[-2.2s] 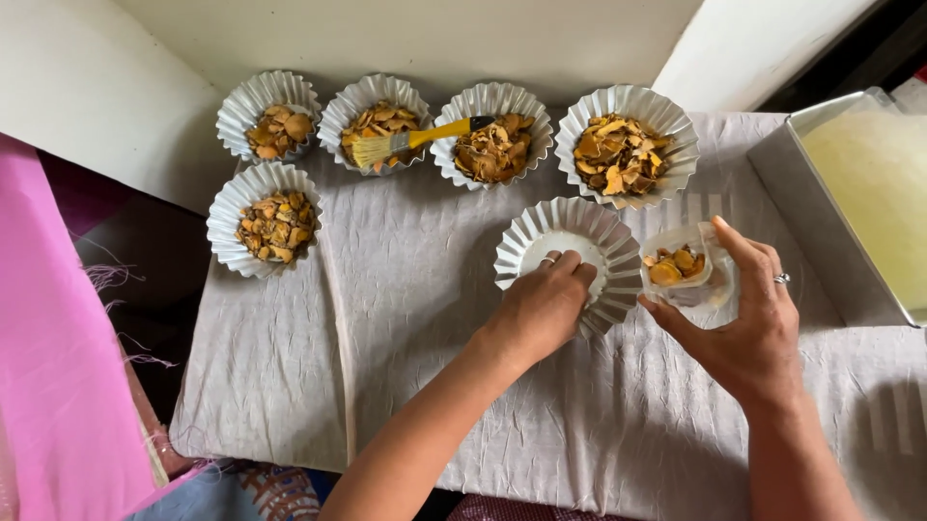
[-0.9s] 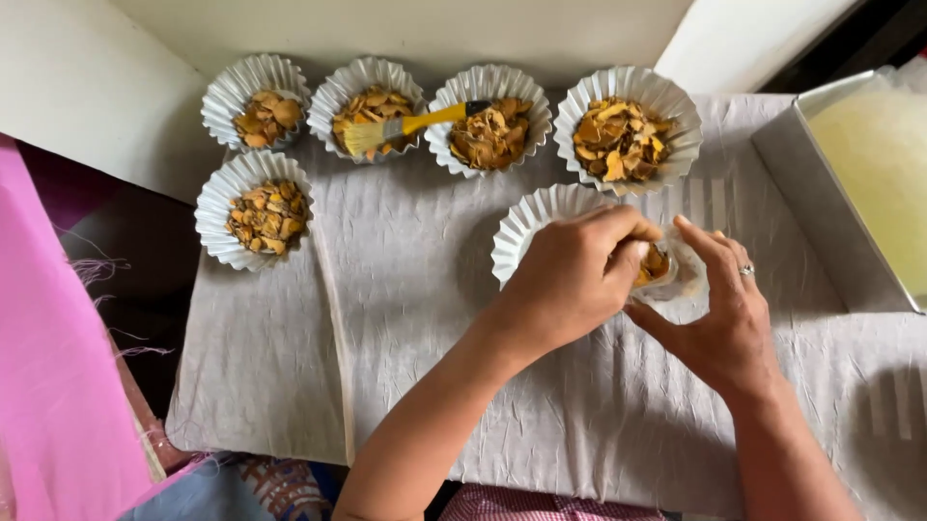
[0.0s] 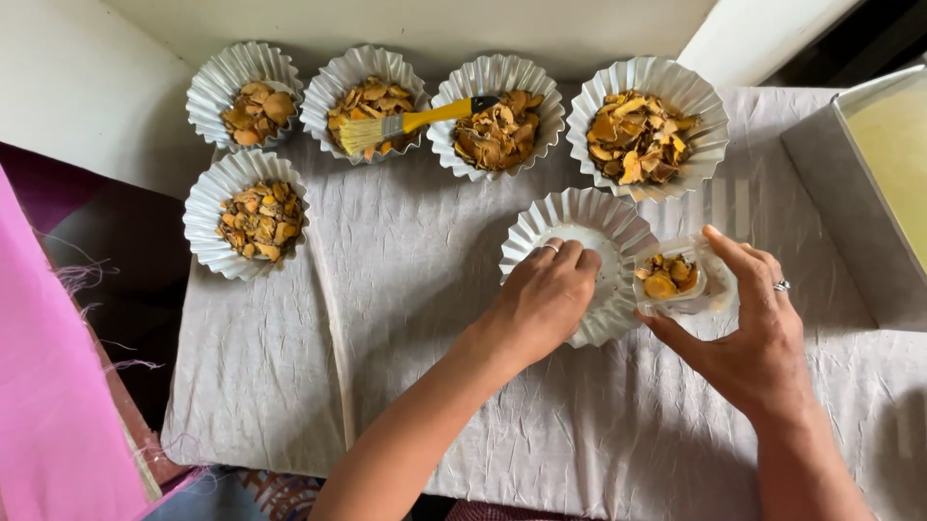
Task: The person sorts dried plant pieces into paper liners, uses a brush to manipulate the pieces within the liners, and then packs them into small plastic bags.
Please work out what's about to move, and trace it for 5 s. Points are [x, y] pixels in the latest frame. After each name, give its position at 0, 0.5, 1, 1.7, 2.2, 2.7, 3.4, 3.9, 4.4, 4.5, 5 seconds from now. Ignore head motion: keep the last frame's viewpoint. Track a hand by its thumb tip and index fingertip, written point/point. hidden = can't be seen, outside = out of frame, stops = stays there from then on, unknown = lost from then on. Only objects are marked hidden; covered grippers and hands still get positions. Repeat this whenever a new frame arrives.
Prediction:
small clear plastic bag of dried slices: [678, 279] [672, 290] [701, 322] [728, 391] [749, 425] [751, 429] hidden hidden hidden hidden hidden
large fluted metal cup: [578, 265] [578, 265] [578, 265] [578, 265] [578, 265] [578, 265] [578, 265] [578, 265] [578, 265] [578, 265] [641, 304]
small fluted metal cup: [246, 214] [246, 214] [246, 214] [246, 214] [246, 214] [246, 214] [246, 214] [246, 214] [252, 213] [265, 226] [450, 286]
left hand: [561, 285]/[588, 266] [691, 363]/[661, 270] [674, 354]/[700, 331] [736, 411]/[733, 380] [733, 438]/[737, 413] [758, 467]/[753, 400] [615, 419]/[603, 403] [470, 334]/[453, 314] [299, 265]/[292, 261] [315, 277]/[309, 266] [491, 342]/[489, 328]
right hand: [647, 321]/[710, 235] [641, 326]/[712, 249] [736, 329]/[697, 294] [754, 374]/[732, 354] [805, 424]/[778, 395] [781, 431]/[762, 410] outside unknown

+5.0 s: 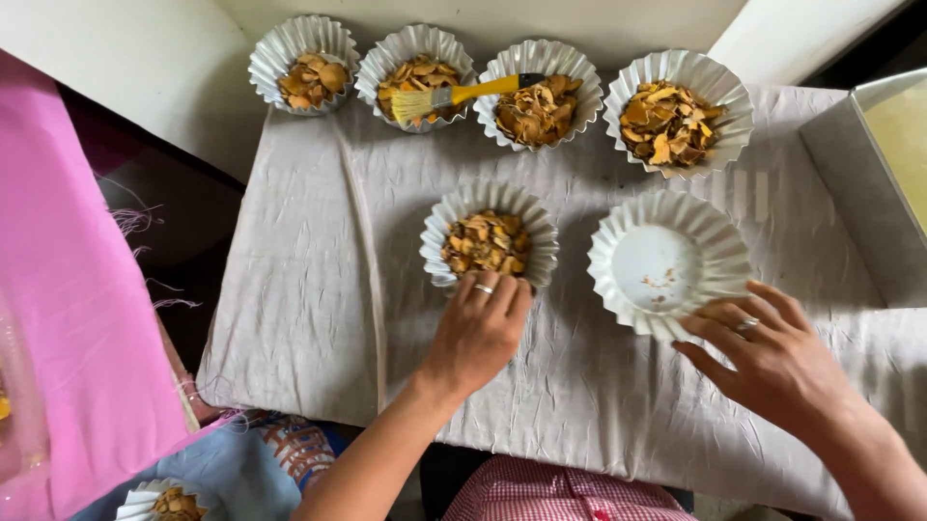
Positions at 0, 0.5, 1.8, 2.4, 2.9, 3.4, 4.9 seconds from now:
large fluted metal cup: [668, 263] [741, 245] stops
small fluted metal cup: [490, 239] [582, 209] [591, 210] stops
yellow-handled paintbrush: [465, 93] [465, 93] [534, 167] [540, 185] [514, 202] [507, 197] [504, 196]
left hand: [522, 297]/[521, 283] [610, 293]/[601, 233] [548, 176]/[547, 165] [556, 189]/[545, 164] [555, 200]/[533, 189] [534, 193]/[521, 182] [532, 192]/[523, 185]
right hand: [682, 347]/[684, 319] [745, 347]/[777, 304] [589, 229]/[597, 221] [590, 222]/[591, 210] [617, 206]/[618, 182] [671, 254]/[681, 223] [650, 234]/[648, 210]

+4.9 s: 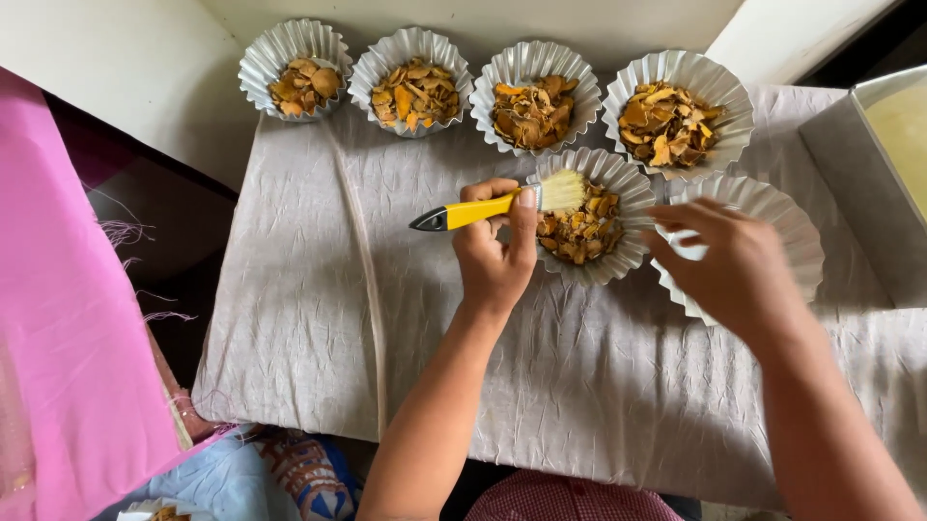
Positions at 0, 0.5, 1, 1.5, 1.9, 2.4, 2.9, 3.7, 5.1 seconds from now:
yellow-handled paintbrush: [498, 205] [502, 206] [521, 211] [499, 204] [501, 205] [511, 211] [502, 205] [499, 204] [482, 206]
left hand: [527, 200]/[517, 193] [531, 199]/[517, 187] [548, 205]/[537, 195] [525, 199]/[518, 194] [527, 198]/[518, 189] [542, 206]/[532, 198] [529, 200]/[521, 195] [529, 195]/[517, 184] [503, 196]/[493, 186]
right hand: [647, 240]/[644, 215] [578, 221]/[582, 209] [626, 194]/[614, 182] [649, 245]/[646, 218] [580, 240]/[587, 234] [627, 202]/[623, 184] [717, 254]/[715, 233] [599, 214]/[595, 196] [558, 225]/[568, 221]

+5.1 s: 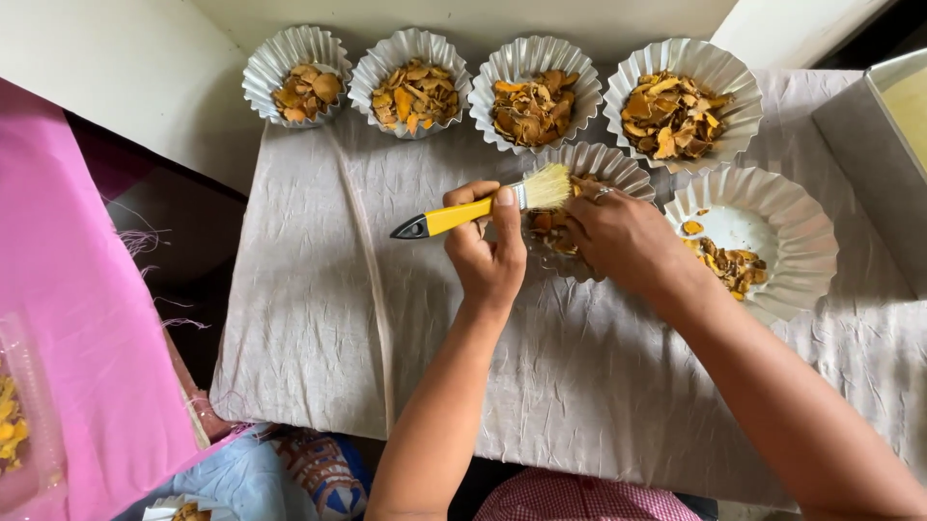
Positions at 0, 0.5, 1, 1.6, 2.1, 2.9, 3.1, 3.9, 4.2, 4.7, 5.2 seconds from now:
yellow-handled paintbrush: [482, 207] [489, 209] [499, 208] [491, 207] [504, 205] [485, 201] [484, 198] [479, 199] [479, 198] [493, 213] [508, 218]
dried orange-brown slice: hidden hidden hidden hidden hidden hidden hidden hidden hidden [604, 196] [677, 200]
left hand: [502, 196]/[492, 186] [523, 200]/[514, 193] [525, 199]/[518, 194] [518, 195]/[504, 184] [526, 197]/[519, 194] [511, 193]/[506, 189] [507, 191]/[502, 186] [502, 187]/[491, 177] [502, 187]/[492, 176] [524, 201]/[515, 190] [541, 212]/[533, 205]
right hand: [562, 222]/[572, 217] [607, 195]/[603, 183] [721, 253]/[722, 236] [584, 244]/[581, 227] [604, 210]/[596, 190] [739, 255]/[741, 246] [692, 235]/[687, 203] [634, 253]/[634, 220] [569, 243]/[570, 220] [594, 217]/[601, 195] [679, 233]/[669, 215]

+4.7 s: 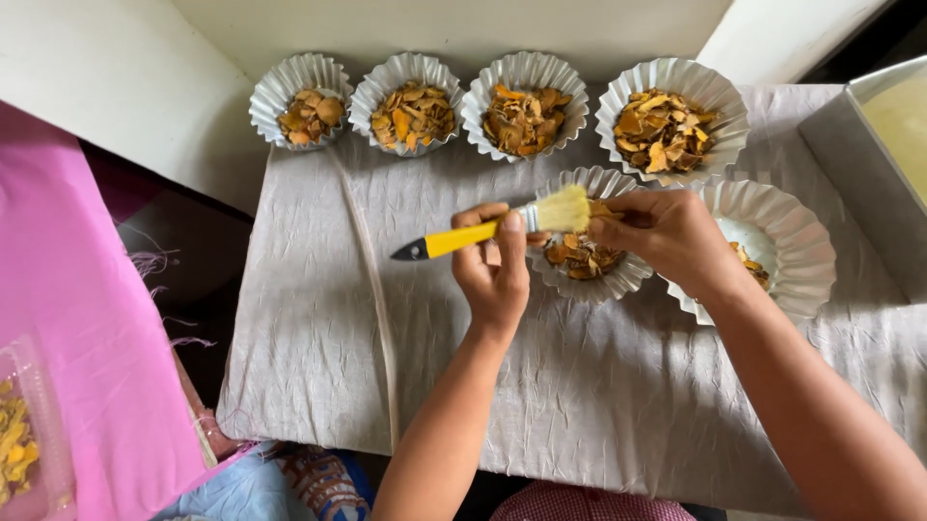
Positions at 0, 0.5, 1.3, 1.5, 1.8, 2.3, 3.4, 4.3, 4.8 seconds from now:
yellow-handled paintbrush: [491, 230] [506, 235] [498, 230] [499, 230] [501, 233] [511, 228] [497, 228] [508, 225] [495, 224]
dried orange-brown slice: [598, 211] [669, 214] hidden hidden hidden hidden hidden hidden hidden
left hand: [521, 218]/[512, 208] [537, 229]/[530, 222] [529, 219]/[512, 205] [533, 223]/[518, 209] [540, 225]/[530, 214] [538, 225]/[529, 215] [521, 218]/[514, 206] [533, 221]/[528, 214] [520, 215]/[508, 202]
right hand: [590, 231]/[596, 210] [673, 246]/[662, 229] [579, 252]/[576, 242] [598, 232]/[593, 213] [617, 223]/[612, 201] [723, 260]/[718, 229] [600, 243]/[596, 220] [720, 266]/[724, 250] [571, 262]/[584, 229]

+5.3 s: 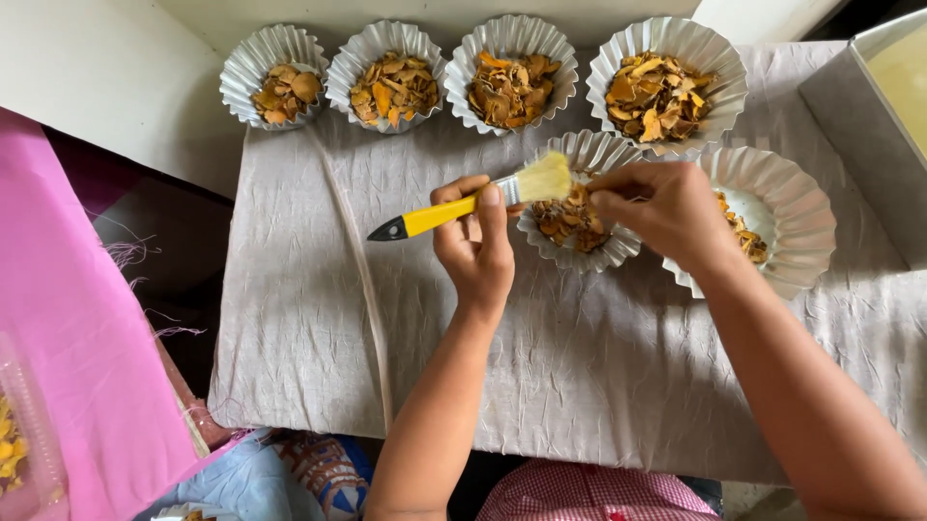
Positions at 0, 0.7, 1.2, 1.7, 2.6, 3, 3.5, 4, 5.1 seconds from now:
yellow-handled paintbrush: [471, 204] [484, 201] [491, 195] [475, 191] [505, 208] [499, 201] [503, 199] [480, 198] [472, 195]
left hand: [498, 193]/[491, 181] [509, 194]/[506, 186] [515, 184]/[501, 154] [491, 184]/[473, 153] [529, 200]/[525, 186] [525, 198]/[521, 183] [529, 192]/[516, 173] [502, 191]/[500, 175] [491, 187]/[489, 178]
right hand: [596, 201]/[594, 191] [733, 230]/[733, 210] [602, 252]/[599, 224] [547, 231]/[561, 191] [616, 194]/[611, 183] [705, 240]/[701, 209] [572, 245]/[568, 217] [586, 194]/[582, 178] [688, 208]/[679, 182]

